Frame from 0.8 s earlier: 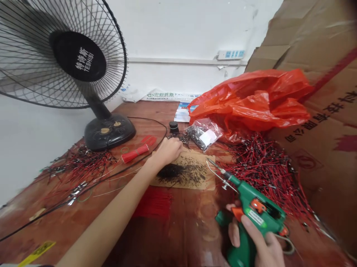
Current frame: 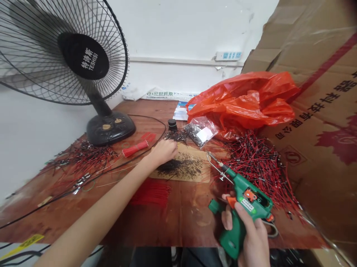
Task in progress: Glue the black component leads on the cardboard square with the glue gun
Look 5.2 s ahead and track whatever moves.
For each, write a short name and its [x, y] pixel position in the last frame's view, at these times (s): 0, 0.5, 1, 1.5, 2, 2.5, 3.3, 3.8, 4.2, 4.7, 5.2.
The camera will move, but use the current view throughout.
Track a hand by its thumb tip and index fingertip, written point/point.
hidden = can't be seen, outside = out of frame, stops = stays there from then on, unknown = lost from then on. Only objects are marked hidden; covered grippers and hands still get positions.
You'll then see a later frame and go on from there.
green soldering glue gun: [248, 201] [247, 199] [235, 188] [223, 177] [220, 174] [216, 169] [217, 168] [224, 168] [245, 198] [246, 203] [246, 202]
left hand: [175, 149]/[174, 150] [174, 150]/[173, 151] [181, 153]/[181, 153] [188, 178]/[191, 177] [187, 182]/[188, 184] [188, 184]/[191, 182] [191, 186]/[192, 182] [189, 180]/[189, 180] [185, 175]/[183, 179] [185, 176]/[186, 177] [164, 182]/[165, 182]

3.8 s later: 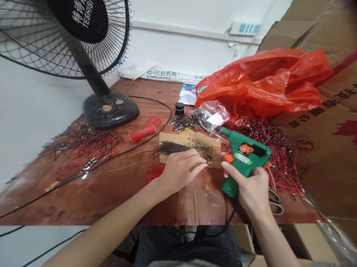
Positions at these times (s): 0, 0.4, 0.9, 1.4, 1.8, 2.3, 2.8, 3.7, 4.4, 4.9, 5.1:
green soldering glue gun: [244, 154] [262, 182] stops
small component with black lead: [209, 165] [200, 162] [201, 161] hidden hidden hidden hidden hidden hidden hidden [202, 160]
short red wire: hidden hidden hidden hidden hidden hidden [180, 171] [181, 170] [197, 162] hidden hidden
left hand: [205, 165]/[204, 165] [197, 160]/[194, 164] [197, 161]/[196, 163] [177, 167]/[177, 167] [176, 172]/[177, 173] [176, 169]/[178, 173] [177, 170]/[177, 172] [177, 169]/[178, 172] [196, 165]/[194, 168] [195, 160]/[194, 163] [197, 161]/[196, 165]
right hand: [224, 164]/[227, 164] [239, 187]/[239, 180] [244, 187]/[241, 183] [244, 186]/[240, 184] [245, 186]/[240, 182] [244, 186]/[241, 181] [244, 184]/[242, 180] [245, 184]/[242, 181] stops

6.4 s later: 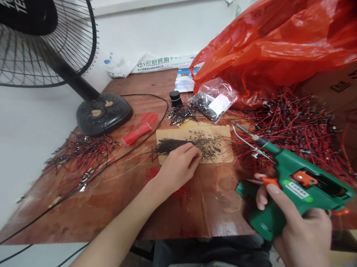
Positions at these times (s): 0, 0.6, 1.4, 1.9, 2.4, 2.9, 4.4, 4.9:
green soldering glue gun: [301, 185] [300, 185] [287, 192] [279, 188] [277, 188] [277, 186] [287, 203] [284, 212]
right hand: [267, 185]/[266, 179] [268, 185]/[267, 184] [276, 201]/[280, 221] [271, 199]/[276, 222] [268, 195]/[277, 225] [270, 197]/[263, 209] [283, 211]/[284, 237] [276, 222]/[258, 223]

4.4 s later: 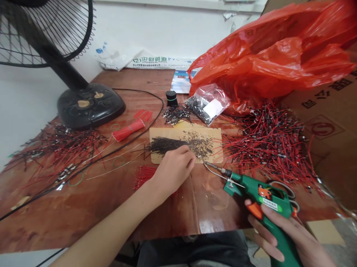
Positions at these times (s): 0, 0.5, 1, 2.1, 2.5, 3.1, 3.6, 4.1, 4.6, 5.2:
green soldering glue gun: [268, 200] [265, 208] [260, 203] [256, 199] [256, 198] [256, 198] [270, 199] [276, 191] stops
left hand: [192, 158]/[192, 165] [191, 158]/[191, 164] [191, 159]/[189, 166] [192, 158]/[191, 165] [192, 158]/[191, 165] [192, 158]/[191, 166] [192, 158]/[191, 165] [193, 159]/[193, 162] [201, 164]/[203, 160] [201, 164]/[203, 161]
right hand: [265, 207]/[265, 230] [258, 218]/[243, 219] [245, 208]/[244, 221] [244, 207]/[243, 223] [244, 206]/[237, 214] [246, 207]/[241, 214] [258, 206]/[243, 205] [259, 191]/[249, 184] [263, 193]/[256, 186] [261, 192]/[254, 185]

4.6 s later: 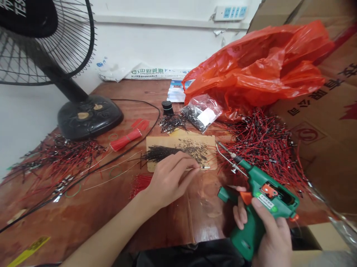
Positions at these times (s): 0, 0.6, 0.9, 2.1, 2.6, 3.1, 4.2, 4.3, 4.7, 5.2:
green soldering glue gun: [267, 197] [268, 198] [272, 200] hidden hidden [284, 217] stops
small component with black lead: hidden hidden hidden hidden [166, 128] [165, 130] [195, 156] [194, 153] [196, 164] [195, 167]
left hand: [195, 172]/[196, 169] [195, 172]/[196, 170] [193, 170]/[193, 169] [168, 133]/[167, 135] [165, 131]/[166, 131] [164, 131]/[167, 131] [190, 156]/[196, 156] [194, 158]/[196, 155] [198, 168]/[199, 166] [193, 167]/[192, 171]

